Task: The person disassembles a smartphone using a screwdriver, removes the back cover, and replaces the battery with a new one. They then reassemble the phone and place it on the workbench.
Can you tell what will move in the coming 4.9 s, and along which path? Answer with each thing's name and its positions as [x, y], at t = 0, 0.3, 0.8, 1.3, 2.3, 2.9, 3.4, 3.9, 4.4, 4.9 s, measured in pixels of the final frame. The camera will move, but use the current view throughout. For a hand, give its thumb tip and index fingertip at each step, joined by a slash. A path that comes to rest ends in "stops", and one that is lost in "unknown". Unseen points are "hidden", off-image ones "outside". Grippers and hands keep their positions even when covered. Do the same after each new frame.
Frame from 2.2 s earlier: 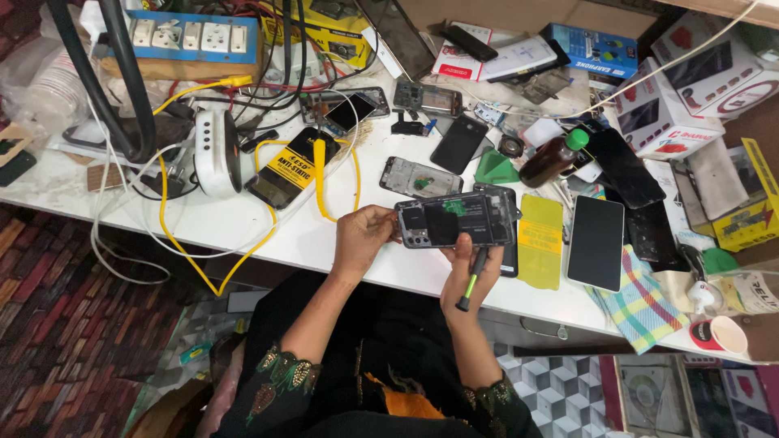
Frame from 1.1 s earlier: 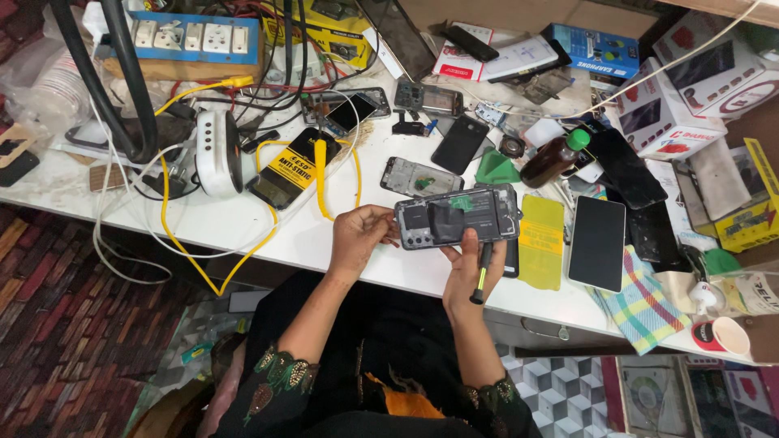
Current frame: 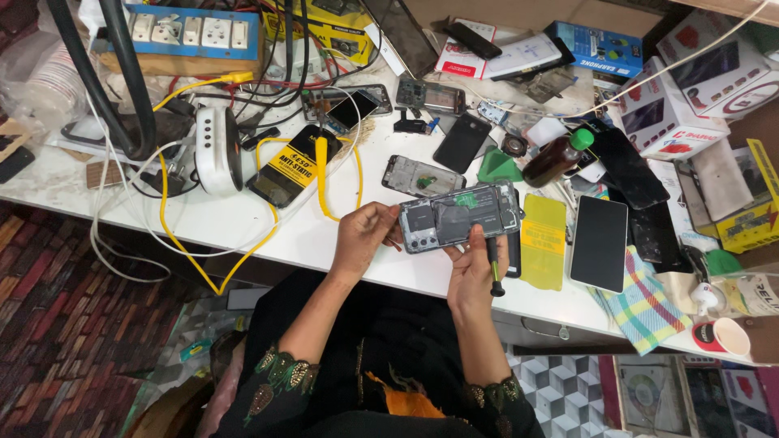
opened smartphone with exposed internals: [458, 219] [456, 221] [459, 219] [461, 218] [417, 207] [398, 211] [409, 239] [410, 252] stops
green and black screwdriver: [494, 263] [492, 265] [493, 265] [495, 265] [490, 273] [473, 263] [490, 278] [470, 256] [444, 256] [435, 258]
left hand: [394, 211]/[397, 224] [404, 215]/[398, 230] [399, 213]/[406, 225] [394, 209]/[403, 214] [382, 193]/[385, 189] [366, 178]/[396, 168] [372, 183]/[413, 177] [384, 189]/[429, 195] [390, 191]/[433, 198] [380, 187]/[428, 198]
right hand: [477, 228]/[480, 216] [477, 230]/[480, 218] [477, 229]/[481, 218] [480, 228]/[483, 217] [488, 240]/[461, 217] [445, 241]/[436, 228] [490, 239]/[471, 221] [445, 227]/[453, 228] [430, 232]/[437, 220] [421, 235]/[428, 228]

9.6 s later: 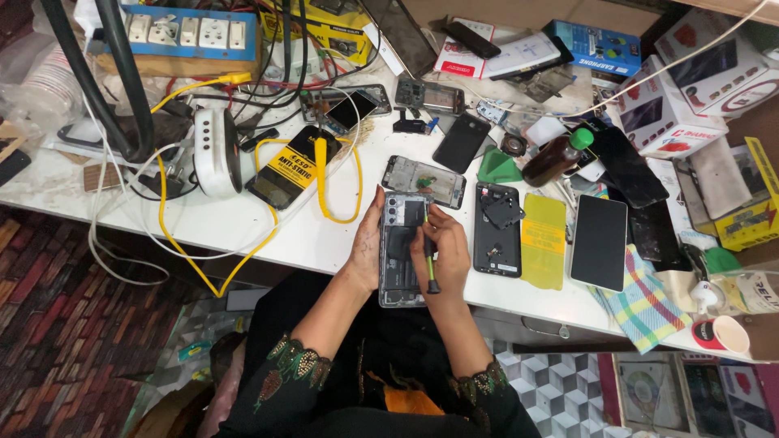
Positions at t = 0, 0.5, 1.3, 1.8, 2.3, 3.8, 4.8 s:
green and black screwdriver: [430, 255] [428, 252] [414, 256] [407, 254] stops
right hand: [418, 231]/[426, 230] [418, 228]/[425, 226] [397, 230]/[406, 215] [392, 232]/[398, 219] stops

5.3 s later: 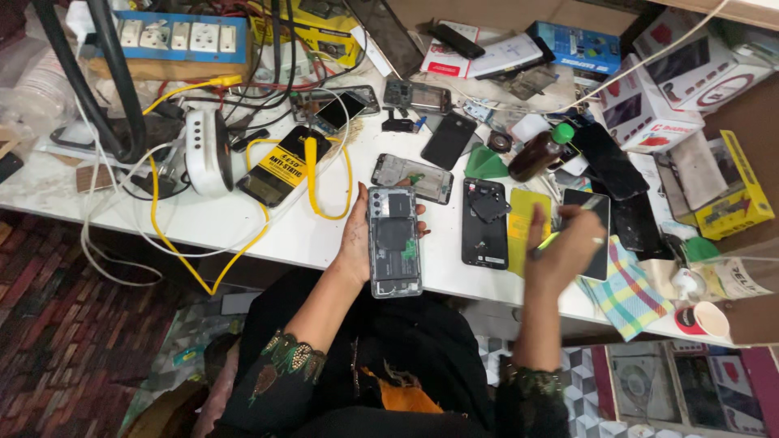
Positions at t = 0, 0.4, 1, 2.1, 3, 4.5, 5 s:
green and black screwdriver: [554, 236] [579, 244] [581, 247] [584, 247] stops
right hand: [538, 206]/[561, 216] [558, 235]/[598, 232] [563, 233]/[604, 230] [565, 231]/[605, 231] [573, 230]/[606, 233] stops

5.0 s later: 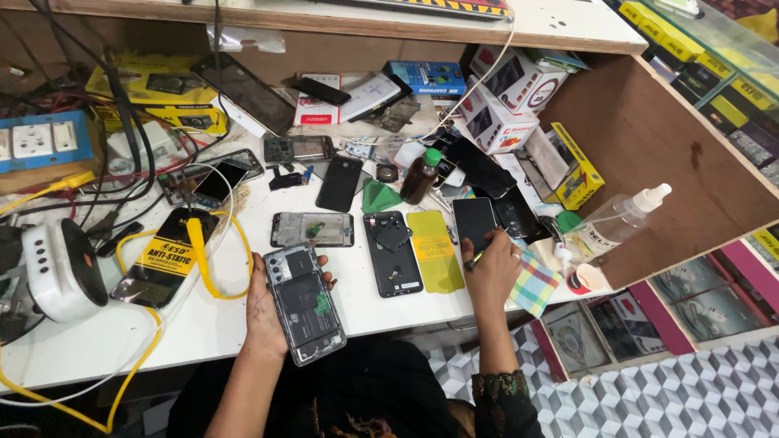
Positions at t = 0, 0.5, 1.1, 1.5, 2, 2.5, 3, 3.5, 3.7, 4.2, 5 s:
green and black screwdriver: [480, 254] [479, 255] [478, 254] [479, 254] [499, 260] [379, 270] [334, 284] [307, 298] [303, 300] [302, 306] [303, 307]
right hand: [466, 242]/[488, 237] [465, 242]/[488, 238] [465, 242]/[487, 238] [464, 242]/[487, 239] [493, 240]/[506, 238] [358, 247]/[351, 235] [307, 265]/[310, 258] [286, 290]/[290, 276] [281, 295]/[282, 283] stops

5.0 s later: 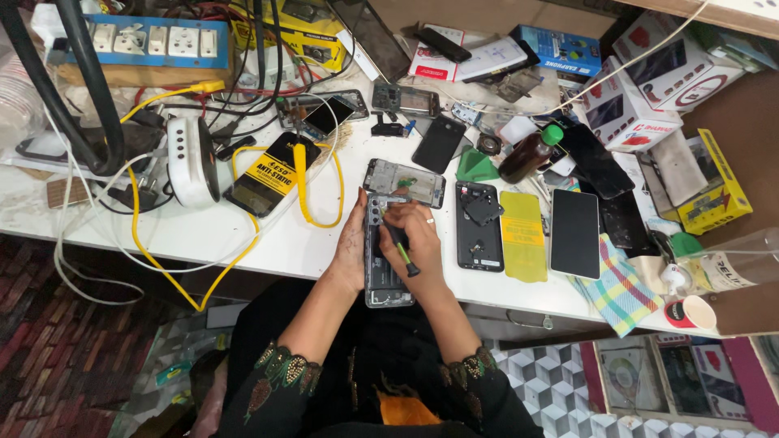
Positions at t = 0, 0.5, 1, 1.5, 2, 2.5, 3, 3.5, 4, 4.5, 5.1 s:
green and black screwdriver: [399, 247] [398, 248] [399, 248] [396, 247] [397, 248] [407, 215] [400, 214] [394, 212] [391, 209] [419, 195] [482, 188]
right hand: [383, 231]/[390, 222] [381, 233]/[392, 226] [383, 231]/[393, 223] [380, 230]/[389, 224] [380, 230]/[390, 224] [388, 200]/[385, 190] [383, 202]/[377, 188] [380, 201]/[383, 189] [384, 205]/[385, 192] [405, 181]/[410, 171] [449, 161]/[466, 165]

